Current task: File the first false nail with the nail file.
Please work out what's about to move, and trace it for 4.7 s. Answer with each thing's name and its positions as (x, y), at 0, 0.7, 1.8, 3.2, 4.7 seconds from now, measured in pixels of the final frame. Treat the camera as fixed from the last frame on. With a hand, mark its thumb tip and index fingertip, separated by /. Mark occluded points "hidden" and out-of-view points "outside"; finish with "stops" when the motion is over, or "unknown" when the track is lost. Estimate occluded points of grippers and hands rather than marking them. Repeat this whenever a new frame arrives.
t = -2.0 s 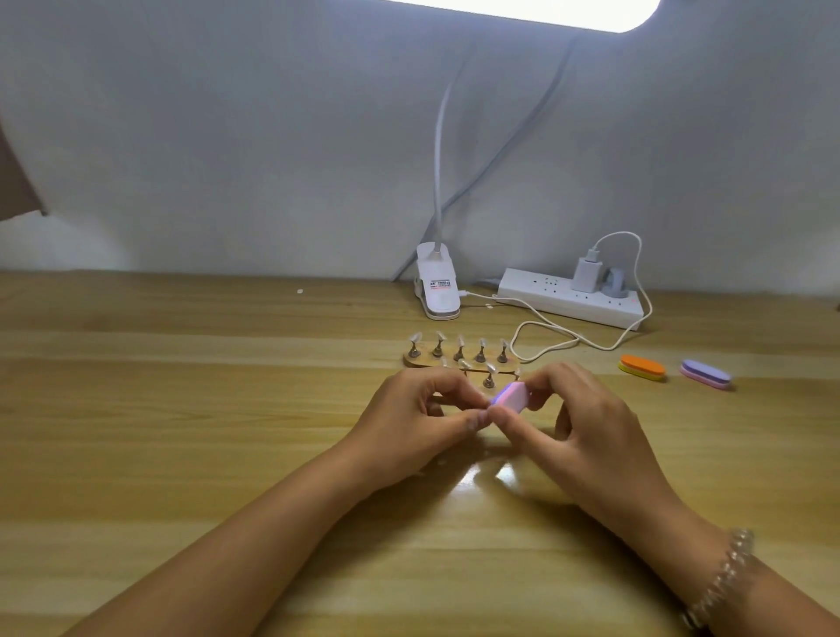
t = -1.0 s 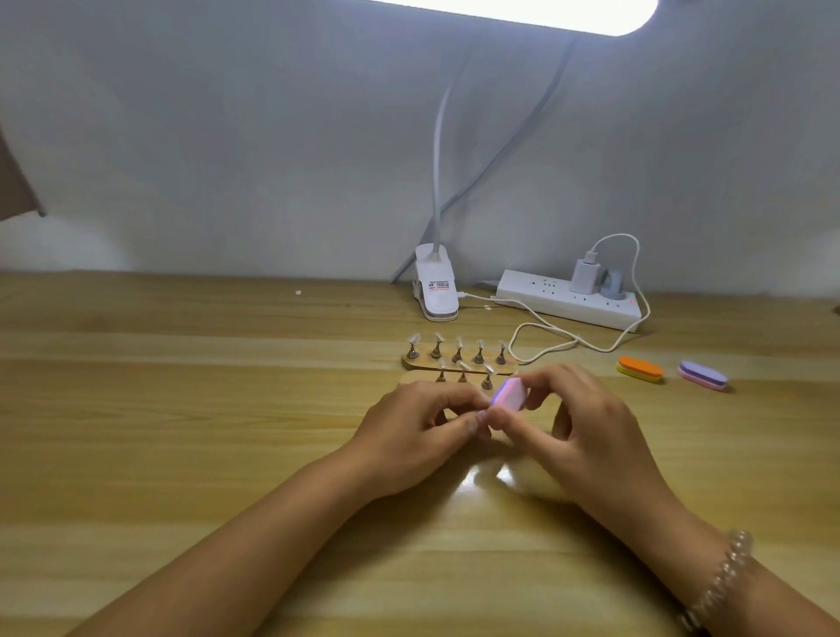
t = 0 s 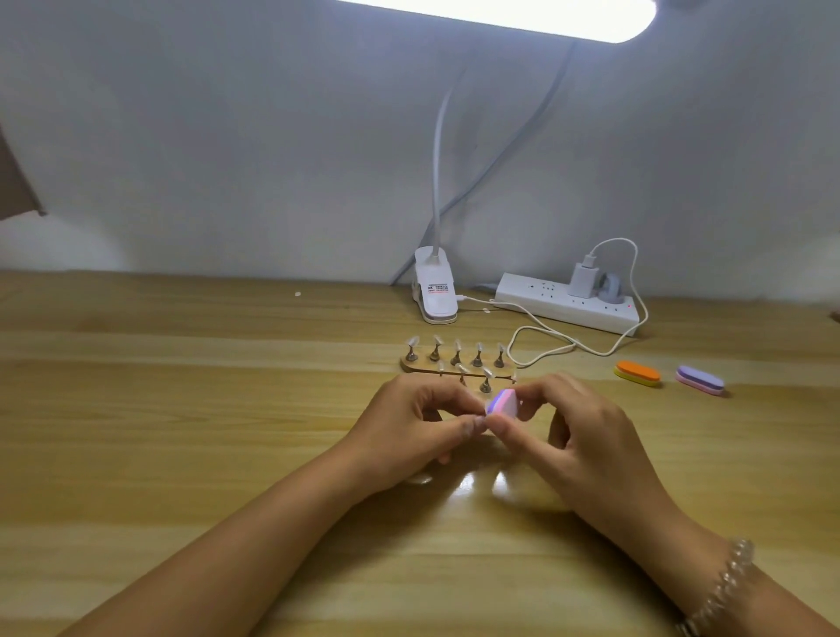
pink and purple nail file block: (503, 405) (492, 420) (505, 401) (511, 399) (512, 396)
right hand: (492, 420)/(512, 416) (478, 442)/(488, 407) (483, 427)/(499, 392) (489, 418)/(513, 394) (494, 418)/(510, 392)

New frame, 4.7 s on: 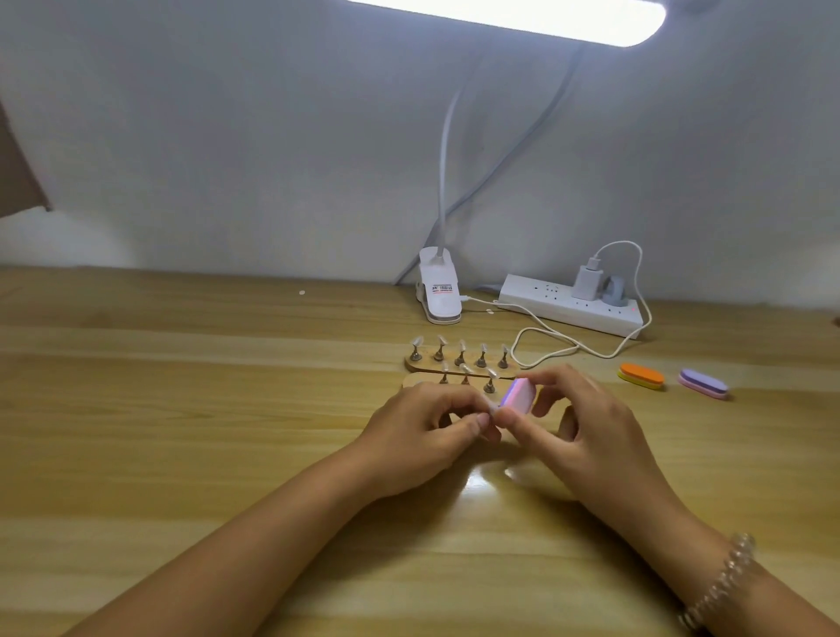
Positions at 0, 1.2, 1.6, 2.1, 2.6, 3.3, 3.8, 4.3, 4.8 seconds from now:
pink and purple nail file block: (517, 397) (512, 396) (495, 418) (502, 414) (533, 388) (496, 429) (512, 404) (508, 403) (501, 427)
right hand: (499, 419)/(515, 393) (495, 421)/(515, 398) (480, 437)/(497, 409) (484, 426)/(512, 420) (518, 403)/(531, 391) (477, 449)/(511, 431) (493, 423)/(509, 400) (500, 425)/(501, 391) (489, 455)/(513, 431)

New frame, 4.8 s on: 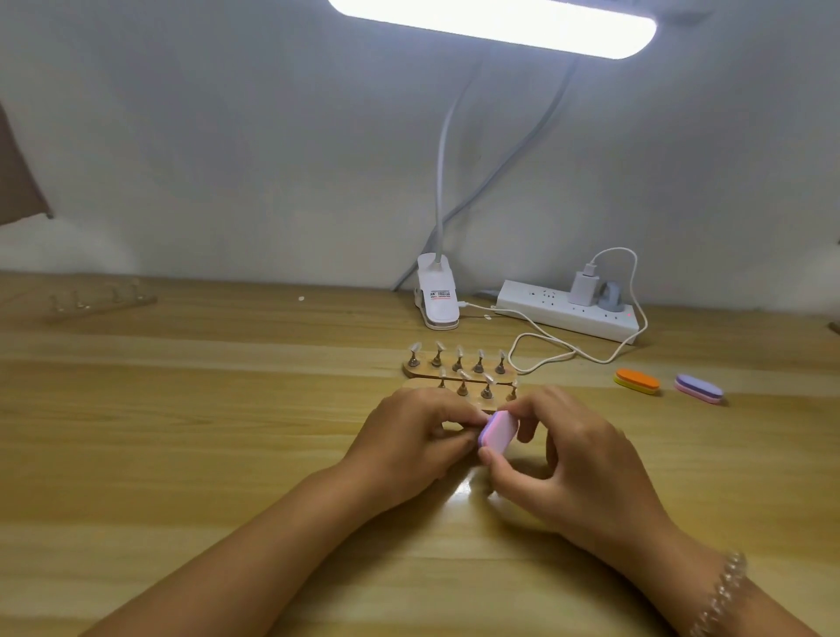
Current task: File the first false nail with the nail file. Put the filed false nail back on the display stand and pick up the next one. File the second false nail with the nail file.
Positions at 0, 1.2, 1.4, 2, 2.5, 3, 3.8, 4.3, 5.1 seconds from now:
pink and purple nail file block: (497, 432) (492, 429) (502, 419) (526, 397) (496, 423) (533, 399) (524, 411) (519, 416) (505, 425)
wide false nail on metal peg: (483, 416) (483, 412) (484, 416) (492, 418) (454, 387) (420, 361) (415, 383) stops
narrow false nail on metal peg: (441, 378) (441, 378) (441, 378) (441, 378) (441, 378) (441, 378) (441, 378) (441, 389) (488, 424)
left hand: (480, 436)/(498, 427) (468, 421)/(491, 424) (476, 429)/(501, 431) (488, 426)/(496, 429) (489, 432)/(492, 427) (423, 369)/(420, 368) (426, 385)/(415, 385) (446, 391)/(442, 380) (479, 439)/(491, 429)
right hand: (485, 460)/(510, 437) (480, 456)/(494, 431) (490, 441)/(506, 420) (514, 412)/(527, 402) (483, 441)/(505, 423) (519, 406)/(531, 403) (507, 422)/(518, 408) (505, 430)/(514, 409) (493, 451)/(509, 417)

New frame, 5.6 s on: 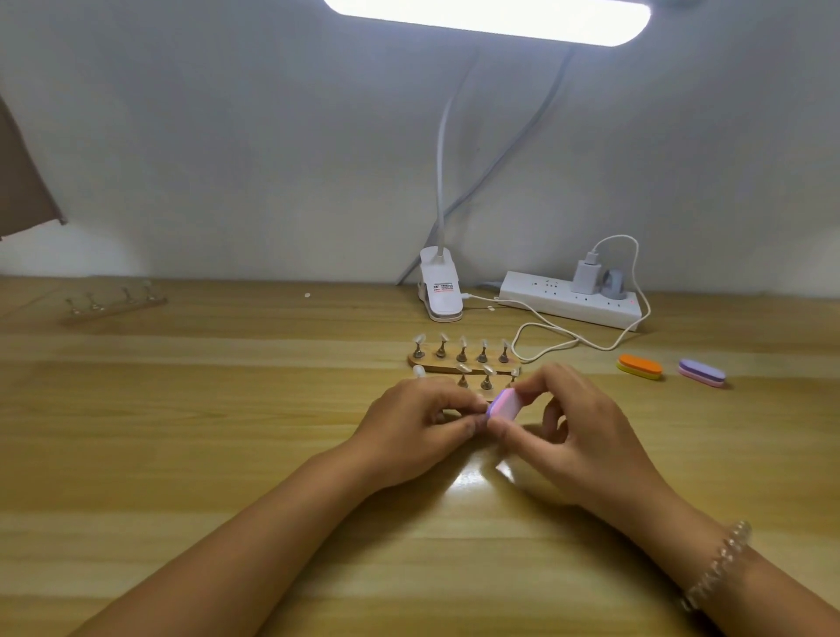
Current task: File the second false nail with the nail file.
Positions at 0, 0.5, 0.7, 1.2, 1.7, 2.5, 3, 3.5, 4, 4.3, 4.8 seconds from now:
pink and purple nail file block: (505, 406) (500, 412) (494, 424) (489, 427) (509, 401) (504, 403) (517, 392) (496, 415) (495, 417) (519, 385) (505, 397)
right hand: (492, 427)/(516, 406) (489, 433)/(514, 407) (485, 445)/(509, 414) (480, 453)/(502, 422) (496, 425)/(520, 401) (491, 424)/(514, 409) (504, 405)/(526, 398) (486, 437)/(508, 415) (487, 436)/(503, 415) (516, 394)/(516, 385) (496, 419)/(513, 399)

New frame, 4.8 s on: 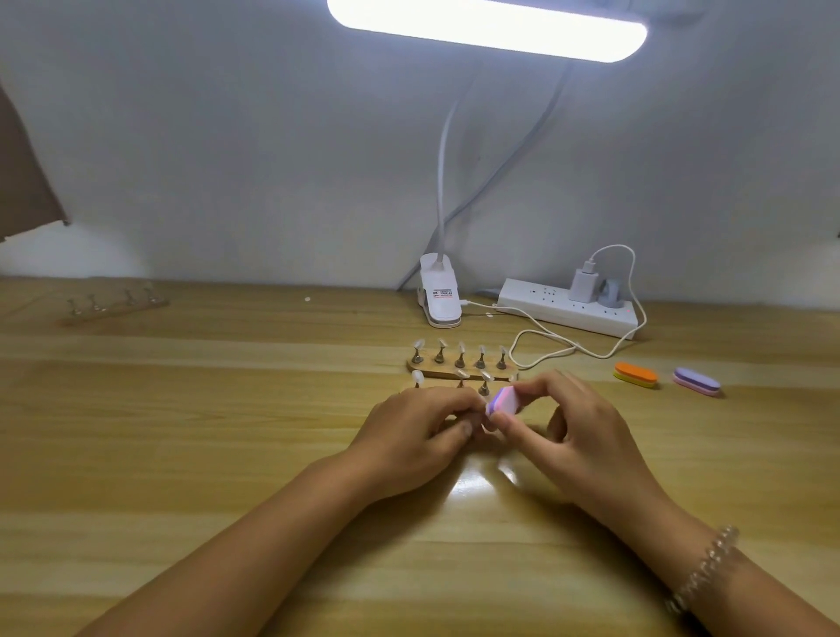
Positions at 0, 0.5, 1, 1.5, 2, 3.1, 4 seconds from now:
pink and purple nail file block: (503, 403) (505, 413) (494, 420) (494, 427) (516, 400) (508, 414) (491, 427)
left hand: (470, 418)/(488, 419) (474, 414)/(482, 416) (474, 420)/(489, 421) (474, 422)/(488, 422) (476, 414)/(483, 416) (485, 427)/(493, 427) (477, 425)/(491, 418)
right hand: (493, 424)/(510, 405) (494, 433)/(509, 403) (484, 437)/(496, 418) (483, 446)/(496, 424) (504, 418)/(516, 395) (490, 436)/(499, 394) (481, 454)/(506, 425)

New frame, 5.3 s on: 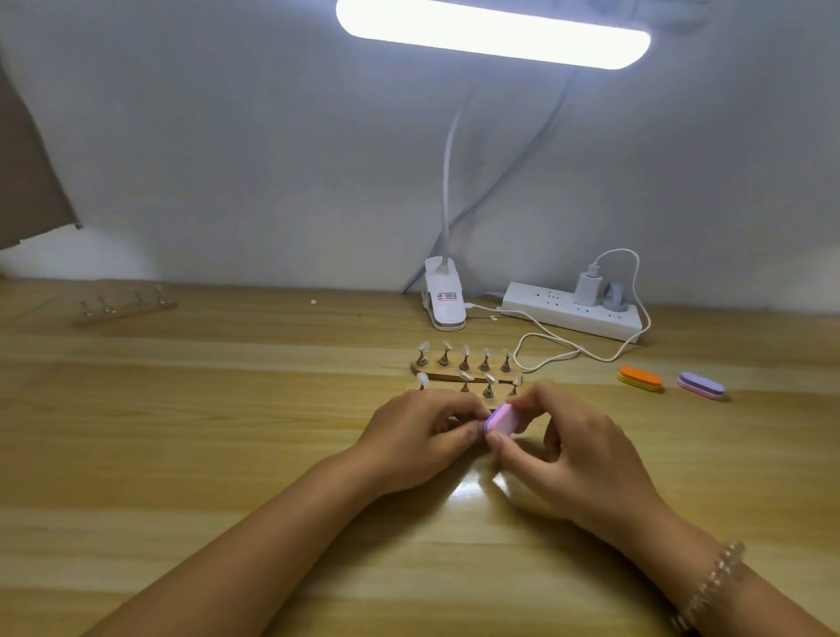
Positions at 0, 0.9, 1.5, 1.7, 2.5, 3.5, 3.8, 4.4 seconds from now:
pink and purple nail file block: (500, 420) (502, 424) (496, 429) (528, 398) (509, 414) (506, 416) (508, 418) (498, 427)
right hand: (491, 443)/(513, 424) (493, 448)/(513, 427) (489, 452)/(509, 429) (514, 418)/(530, 398) (496, 435)/(512, 417) (495, 438)/(513, 419) (496, 436)/(513, 419) (493, 453)/(502, 428)

